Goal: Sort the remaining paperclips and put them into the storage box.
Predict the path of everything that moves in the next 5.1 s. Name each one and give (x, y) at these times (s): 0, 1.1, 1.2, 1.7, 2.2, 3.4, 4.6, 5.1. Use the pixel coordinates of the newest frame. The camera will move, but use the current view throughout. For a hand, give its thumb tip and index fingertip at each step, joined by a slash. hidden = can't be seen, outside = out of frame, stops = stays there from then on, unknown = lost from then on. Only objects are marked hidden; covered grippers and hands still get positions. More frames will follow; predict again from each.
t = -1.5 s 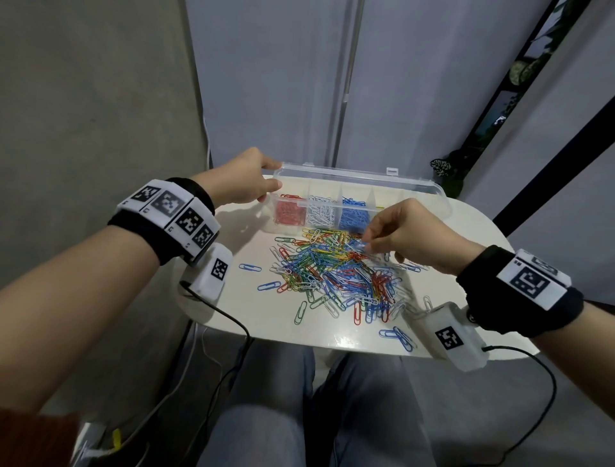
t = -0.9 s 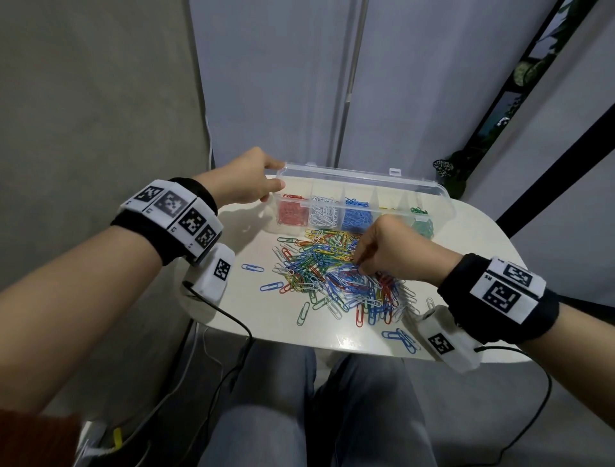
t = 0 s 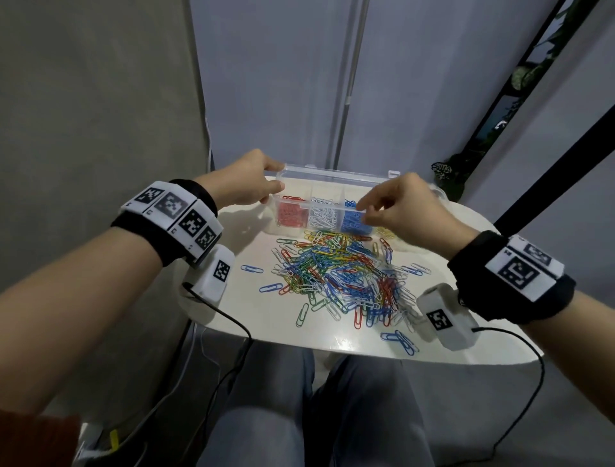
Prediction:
yellow paperclip: hidden hidden hidden (340, 253) (393, 183) hidden hidden hidden
right hand: (362, 215)/(358, 211) (346, 267)/(342, 261) (345, 268)/(340, 262) (346, 252)/(342, 250) (393, 180)/(395, 179) (406, 269)/(406, 266) (429, 319)/(422, 281) (389, 314)/(410, 292)

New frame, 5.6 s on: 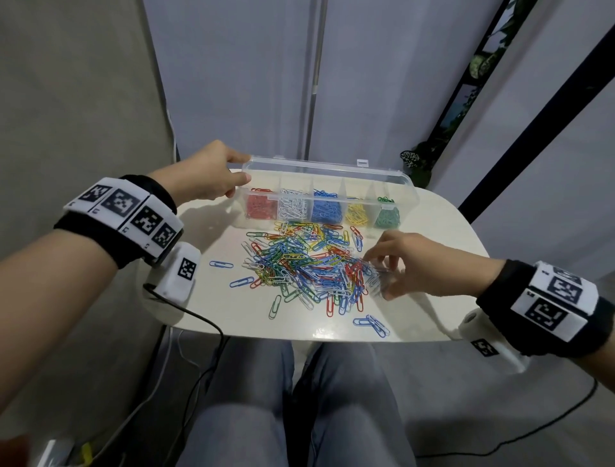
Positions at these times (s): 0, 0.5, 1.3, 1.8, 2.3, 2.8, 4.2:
small bunch of white paperclips: hidden (367, 257) (315, 169) hidden hidden hidden hidden
right hand: (383, 297)/(363, 262) (376, 259)/(381, 263) (322, 178)/(326, 174) (341, 192)/(339, 187) (381, 258)/(371, 261) (352, 231)/(351, 237) (361, 287)/(372, 277)

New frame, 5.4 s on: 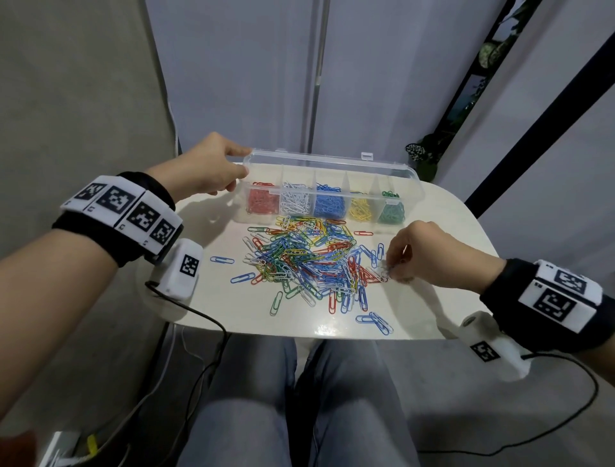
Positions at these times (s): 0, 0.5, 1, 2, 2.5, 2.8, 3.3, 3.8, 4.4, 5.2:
small bunch of white paperclips: (382, 272) (387, 260) (313, 151) hidden hidden hidden hidden hidden hidden hidden
right hand: (397, 276)/(393, 273) (392, 268)/(395, 262) (316, 164)/(323, 156) (368, 294)/(373, 288) (390, 253)/(389, 252) (340, 238)/(331, 225) (293, 265)/(280, 245) (328, 230)/(332, 232) (347, 250)/(339, 241) (342, 252)/(340, 249)

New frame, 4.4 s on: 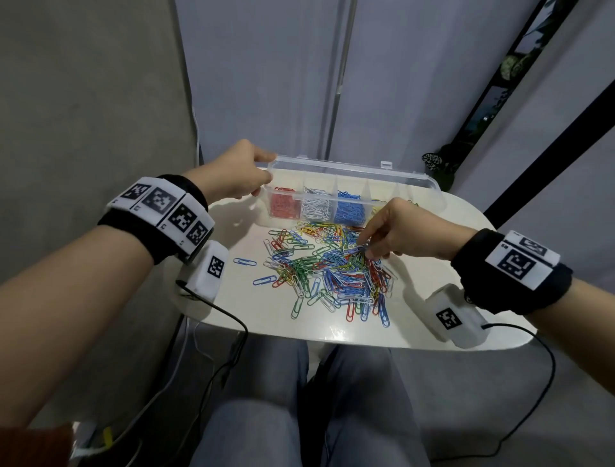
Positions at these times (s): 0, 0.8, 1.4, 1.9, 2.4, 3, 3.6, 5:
yellow paperclip: hidden (357, 251) (381, 209) (388, 172) hidden hidden hidden hidden
right hand: (367, 256)/(359, 248) (362, 258)/(360, 256) (379, 208)/(390, 214) (387, 164)/(398, 178) (386, 201)/(387, 199) (381, 197)/(372, 203) (383, 198)/(383, 207) (405, 196)/(400, 194)

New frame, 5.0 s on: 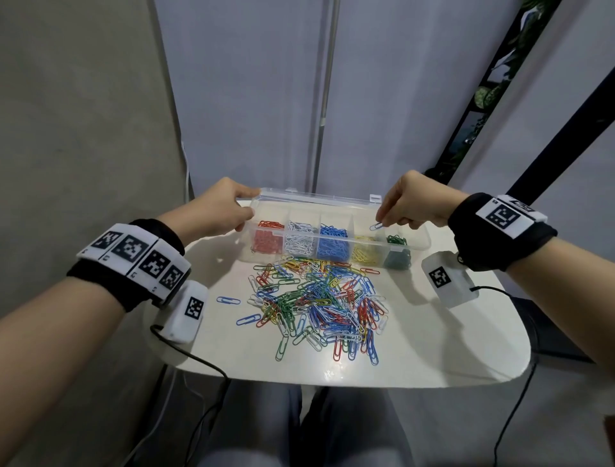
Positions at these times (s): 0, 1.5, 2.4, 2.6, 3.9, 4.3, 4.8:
small bunch of blue paperclips: hidden (332, 277) (339, 206) (338, 205) hidden hidden hidden
right hand: (388, 227)/(383, 225) (336, 274)/(332, 273) (339, 210)/(341, 213) (339, 209)/(341, 209) (345, 208)/(344, 205) (339, 221)/(323, 225) (376, 204)/(374, 202)

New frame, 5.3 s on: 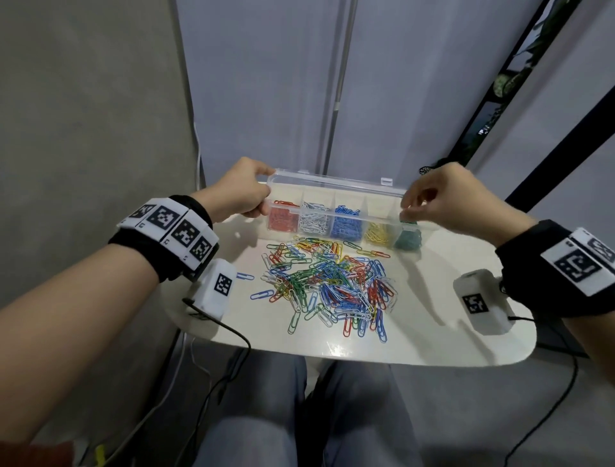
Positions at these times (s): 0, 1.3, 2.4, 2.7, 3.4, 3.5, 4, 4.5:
blue paperclip: hidden (365, 269) (393, 185) hidden hidden hidden hidden hidden
right hand: (400, 215)/(405, 210) (370, 271)/(366, 267) (394, 179)/(401, 168) (366, 185)/(368, 175) (340, 283)/(310, 261) (334, 283)/(317, 267) (357, 247)/(357, 241) (334, 276)/(344, 269)

